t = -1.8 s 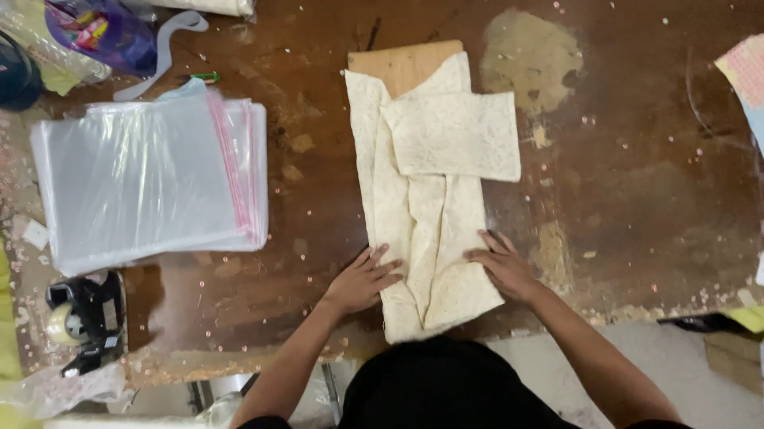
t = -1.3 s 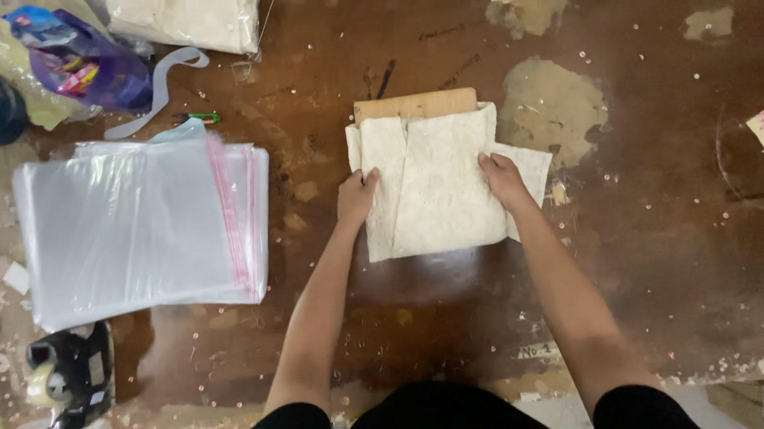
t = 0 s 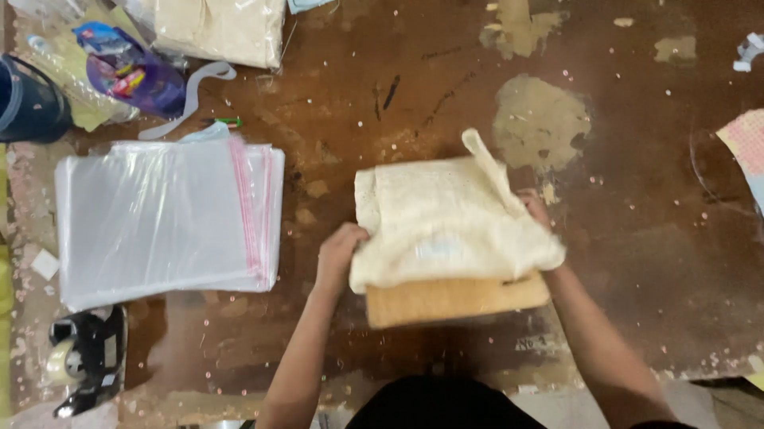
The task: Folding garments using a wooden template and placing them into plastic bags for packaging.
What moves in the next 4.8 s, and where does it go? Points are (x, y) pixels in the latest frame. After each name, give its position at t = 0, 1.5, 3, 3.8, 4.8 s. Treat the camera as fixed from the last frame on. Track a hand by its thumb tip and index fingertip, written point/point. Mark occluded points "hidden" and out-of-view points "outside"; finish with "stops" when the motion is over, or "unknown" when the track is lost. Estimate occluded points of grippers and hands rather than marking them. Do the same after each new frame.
cream garment: (444, 226) (437, 247) (431, 241) (427, 274) (437, 307)
wooden folding template: (454, 284) (447, 310) (449, 308) (574, 358) (611, 263)
left hand: (371, 244)/(370, 241) (392, 277)/(387, 271) (467, 224)/(469, 199) (450, 265)/(450, 237) (417, 326)/(390, 309)
right hand: (508, 220)/(510, 218) (490, 266)/(499, 261) (468, 355)/(462, 356) outside (456, 314)/(478, 289)

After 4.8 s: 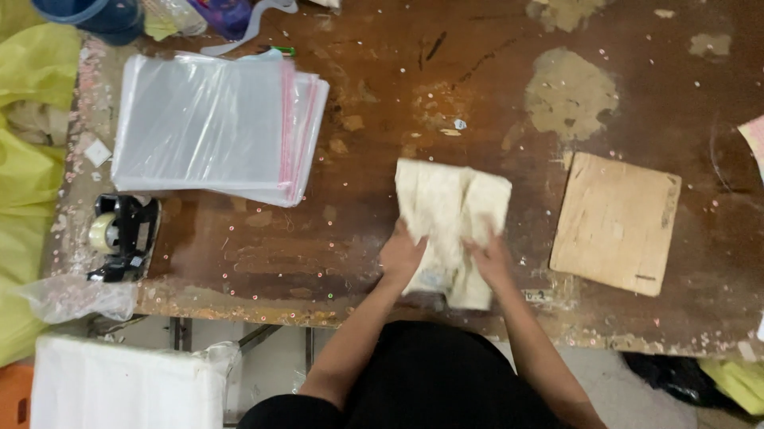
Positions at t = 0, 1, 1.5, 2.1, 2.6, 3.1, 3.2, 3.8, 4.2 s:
cream garment: (450, 229) (461, 226) (517, 282) (487, 281) (461, 216) (456, 200) (455, 201) (457, 198) (463, 190)
clear plastic bag: hidden (205, 119) (404, 198) (476, 180) (458, 196) (459, 209) (458, 206) (460, 195) (463, 187)
left hand: (429, 241)/(405, 228) (288, 163)/(288, 164) (451, 268)/(443, 255) (497, 225)/(509, 233) (518, 297)/(534, 288) (447, 247)/(462, 260) (432, 252)/(445, 265) (513, 270)/(520, 262) (518, 255)/(531, 241)
right hand: (467, 234)/(490, 219) (445, 230)/(471, 229) (500, 294)/(522, 289) (510, 306)/(506, 284) (474, 253)/(485, 255) (449, 220)/(471, 212) (442, 215)/(468, 205) (456, 218)/(479, 188) (460, 176)/(487, 149)

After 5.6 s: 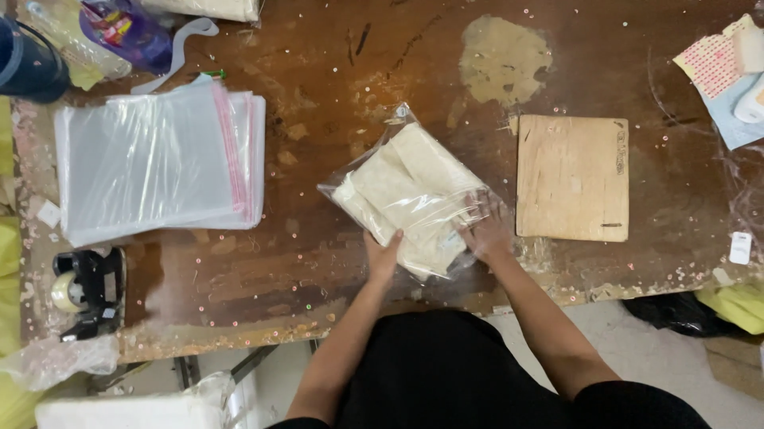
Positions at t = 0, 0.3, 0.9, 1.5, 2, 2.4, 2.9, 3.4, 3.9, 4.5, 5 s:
cream garment: (409, 197) (409, 173) (422, 182) (416, 172) (416, 169) (421, 170) (413, 162) (412, 163) (418, 161) (414, 168) (413, 169)
clear plastic bag: (412, 195) (407, 171) (420, 182) (417, 184) (417, 180) (422, 180) (415, 173) (414, 175) (420, 173) (415, 181) (413, 169)
left hand: (408, 226)/(375, 222) (436, 185)/(393, 161) (398, 264)/(380, 231) (397, 267)/(393, 252) (423, 257)/(420, 233) (431, 256)/(429, 239) (423, 270)/(418, 248) (373, 247)/(372, 243) (368, 240)/(376, 242) (362, 258)/(369, 252) (356, 222)/(353, 220)
right hand: (486, 214)/(473, 192) (435, 251)/(446, 241) (452, 256)/(458, 240) (430, 250)/(438, 232) (423, 218)/(412, 196) (427, 216)/(410, 196) (413, 228)/(401, 210) (389, 261)/(383, 252) (381, 269)/(381, 263) (485, 271)/(477, 254) (476, 213)/(478, 217)

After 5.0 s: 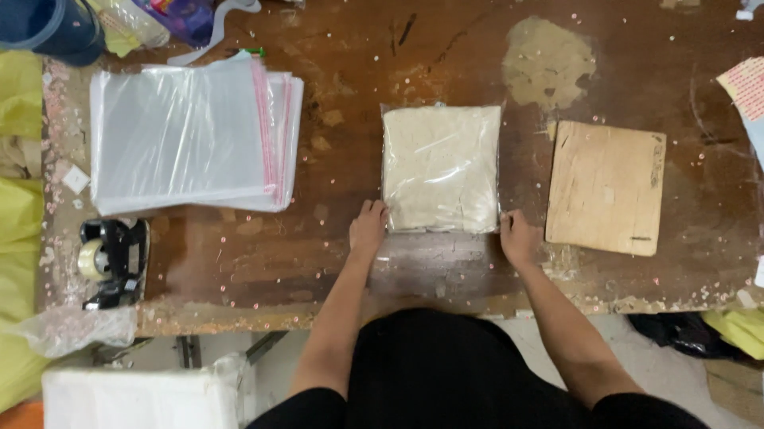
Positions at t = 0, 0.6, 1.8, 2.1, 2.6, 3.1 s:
cream garment: (442, 168) (454, 163) outside outside hidden hidden
clear plastic bag: (442, 168) (454, 164) outside outside hidden hidden
left hand: (386, 215)/(382, 212) (423, 218)/(429, 211) (430, 241)/(431, 216) (451, 278)/(460, 254) outside outside
right hand: (506, 217)/(507, 221) (447, 230)/(473, 197) (456, 195)/(452, 179) (472, 302)/(485, 281) outside outside

